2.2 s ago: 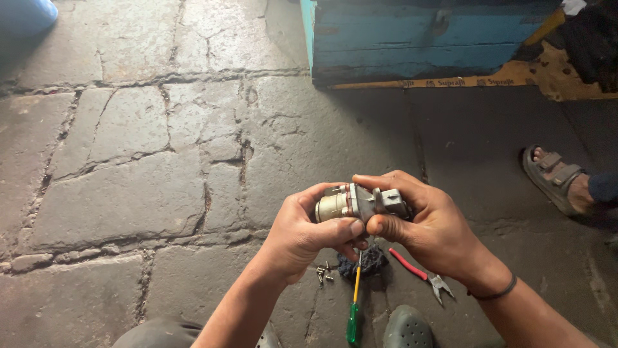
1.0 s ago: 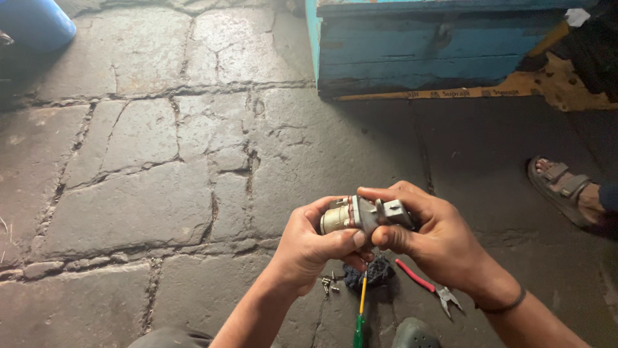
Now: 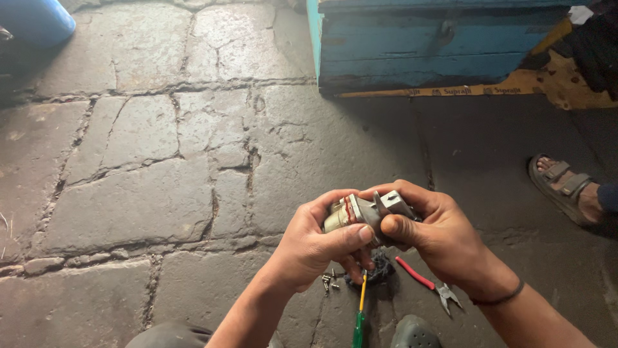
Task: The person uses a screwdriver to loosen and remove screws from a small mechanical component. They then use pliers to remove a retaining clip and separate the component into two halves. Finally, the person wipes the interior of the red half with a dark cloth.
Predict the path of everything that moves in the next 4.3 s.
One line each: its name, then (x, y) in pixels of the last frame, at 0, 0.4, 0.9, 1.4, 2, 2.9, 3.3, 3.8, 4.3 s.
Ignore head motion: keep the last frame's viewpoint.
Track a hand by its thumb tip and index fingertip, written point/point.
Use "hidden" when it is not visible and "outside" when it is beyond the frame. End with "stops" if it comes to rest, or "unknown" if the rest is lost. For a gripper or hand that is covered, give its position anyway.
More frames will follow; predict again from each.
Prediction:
metal pump body with red diaphragm: (372, 210) (372, 210) (378, 207) (376, 204) (390, 219) (307, 228) (322, 238) (322, 243) (325, 224)
silver metal pump cover: (337, 217) (338, 218) (342, 215) (342, 212) (368, 193) (299, 186) (314, 200) (314, 204) (343, 213)
left hand: (367, 229)/(370, 201) (368, 233)/(369, 198) (370, 237)/(362, 193) (367, 226)/(360, 197) (369, 234)/(353, 178) (279, 172)/(310, 168) (316, 189)/(321, 187) (326, 202)/(323, 190) (370, 236)/(357, 203)
right hand: (390, 222)/(362, 199) (385, 226)/(365, 200) (388, 216)/(369, 195) (389, 205)/(367, 197) (393, 196)/(361, 210) (438, 189)/(422, 173) (437, 277)/(444, 271) (424, 310)/(445, 289) (414, 266)/(417, 277)

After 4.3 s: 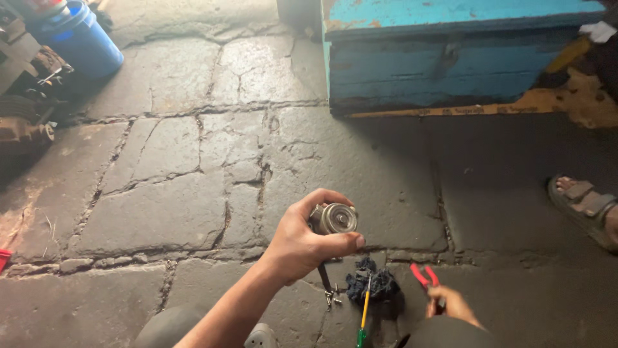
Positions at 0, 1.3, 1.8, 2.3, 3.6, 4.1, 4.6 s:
metal pump body with red diaphragm: (320, 228) (321, 210) (323, 210) (317, 206) (332, 225) (324, 214) (326, 215)
silver metal pump cover: (336, 219) (334, 203) (334, 202) (328, 199) (342, 219) (334, 209) (338, 210)
red-handled pliers: (432, 287) (362, 207) (344, 166) (319, 173) (264, 182) (348, 179) (345, 182)
left hand: (357, 240)/(350, 212) (355, 211)/(340, 199) (356, 209)/(339, 190) (352, 205)/(335, 186) (368, 232)/(361, 215) (361, 216)/(348, 197) (365, 220)/(354, 202)
right hand: (427, 286)/(431, 298) (427, 102)/(405, 111) (448, 87)/(440, 56) (431, 99)/(422, 59) (420, 105)/(374, 109) (486, 83)/(444, 63) (484, 93)/(421, 88)

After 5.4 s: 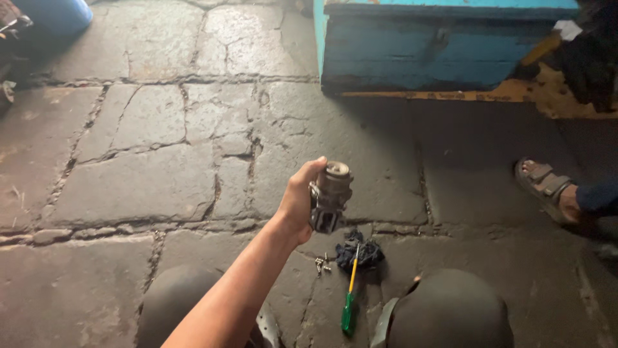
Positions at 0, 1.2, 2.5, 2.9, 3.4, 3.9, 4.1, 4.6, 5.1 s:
metal pump body with red diaphragm: (326, 214) (352, 202) (352, 199) (353, 195) (353, 196) (353, 193) (353, 194) (356, 192) (351, 189)
silver metal pump cover: (335, 181) (367, 187) (368, 185) (368, 181) (369, 181) (369, 180) (371, 180) (389, 177) (401, 177)
left hand: (319, 160)/(343, 176) (375, 217)/(369, 181) (371, 212)/(365, 183) (372, 207)/(368, 181) (372, 207)/(368, 183) (372, 205)/(365, 180) (372, 208)/(368, 180) (370, 207)/(366, 180) (359, 208)/(357, 169)
right hand: (432, 245)/(435, 252) (371, 166)/(365, 168) (373, 163)/(359, 173) (373, 160)/(358, 173) (373, 160)/(361, 169) (372, 160)/(364, 164) (377, 159)/(364, 167) (405, 143)/(376, 158) (418, 140)/(380, 159)

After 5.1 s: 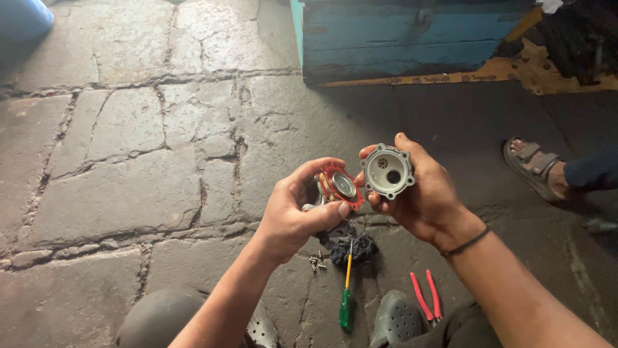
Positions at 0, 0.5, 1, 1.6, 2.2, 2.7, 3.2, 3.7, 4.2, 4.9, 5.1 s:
metal pump body with red diaphragm: (337, 189) (340, 201) (326, 196) (322, 205) (314, 200) stops
silver metal pump cover: (388, 172) (401, 195) (386, 196) (385, 190) (379, 190) (372, 194) (374, 195) (376, 194) (374, 186) stops
left hand: (346, 209)/(343, 166) (318, 192)/(352, 171) (303, 166)/(333, 165) (306, 178)/(326, 174) (296, 175)/(317, 175) (294, 175)/(315, 176) stops
right hand: (405, 133)/(366, 155) (411, 146)/(373, 173) (403, 156)/(367, 174) (393, 158)/(362, 186) (386, 196)/(356, 182) (380, 200)/(351, 185) (383, 201)/(349, 183) (385, 203)/(351, 181) (390, 174)/(354, 179) (397, 158)/(353, 179) (395, 158)/(351, 180)

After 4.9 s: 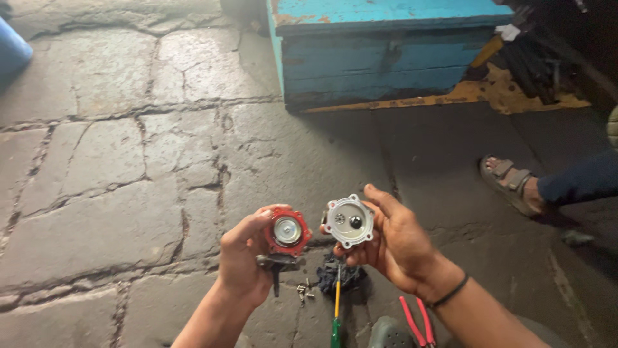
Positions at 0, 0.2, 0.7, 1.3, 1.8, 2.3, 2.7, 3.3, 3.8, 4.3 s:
metal pump body with red diaphragm: (285, 234) (289, 235) (285, 235) (281, 235) (258, 225) (247, 223) (256, 224) (298, 229) (301, 229) (305, 229)
silver metal pump cover: (350, 220) (345, 224) (343, 226) (342, 227) (326, 279) (317, 317) stops
dark cloth: (341, 276) (341, 276) (341, 276) (341, 276) (341, 276) (341, 276) (351, 253) (335, 209) (333, 185) (354, 174)
left hand: (264, 213)/(288, 210) (268, 212)/(291, 210) (265, 213)/(289, 210) (260, 213)/(285, 212) (229, 208)/(261, 212) (215, 208)/(247, 207) (227, 206)/(255, 204) (265, 197)/(290, 212) (292, 189)/(331, 210) (271, 183)/(318, 203)
right hand: (371, 187)/(330, 209) (369, 188)/(328, 210) (366, 189)/(328, 210) (356, 199)/(331, 209) (325, 273)/(328, 273) (323, 297)/(328, 293) (344, 265)/(348, 267) (399, 171)/(412, 176) (306, 257)/(317, 212) (330, 198)/(314, 192)

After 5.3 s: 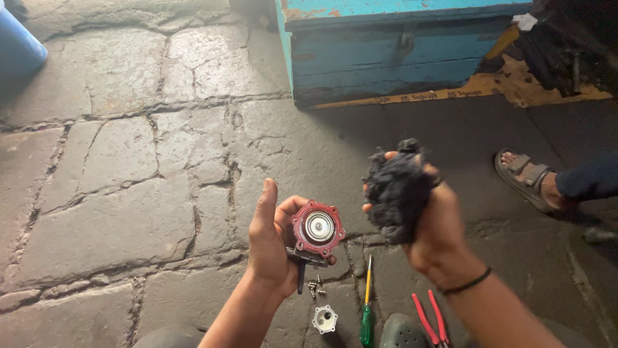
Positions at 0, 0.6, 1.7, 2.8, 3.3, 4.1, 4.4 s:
metal pump body with red diaphragm: (318, 231) (316, 233) hidden (307, 228) (304, 244) (310, 217) (319, 214)
dark cloth: (399, 191) (378, 194) (296, 257) (380, 204) (300, 252) (324, 269) (309, 278)
left hand: (265, 184)/(310, 207) (264, 182)/(309, 208) (262, 180)/(300, 204) (255, 182)/(301, 202) (270, 183)/(311, 207) (272, 184)/(302, 195) (292, 183)/(310, 194)
right hand: (417, 160)/(387, 158) (392, 160)/(375, 163) (299, 251)/(293, 207) (409, 179)/(381, 154) (319, 240)/(308, 203) (315, 240)/(333, 191) (314, 237)/(320, 189)

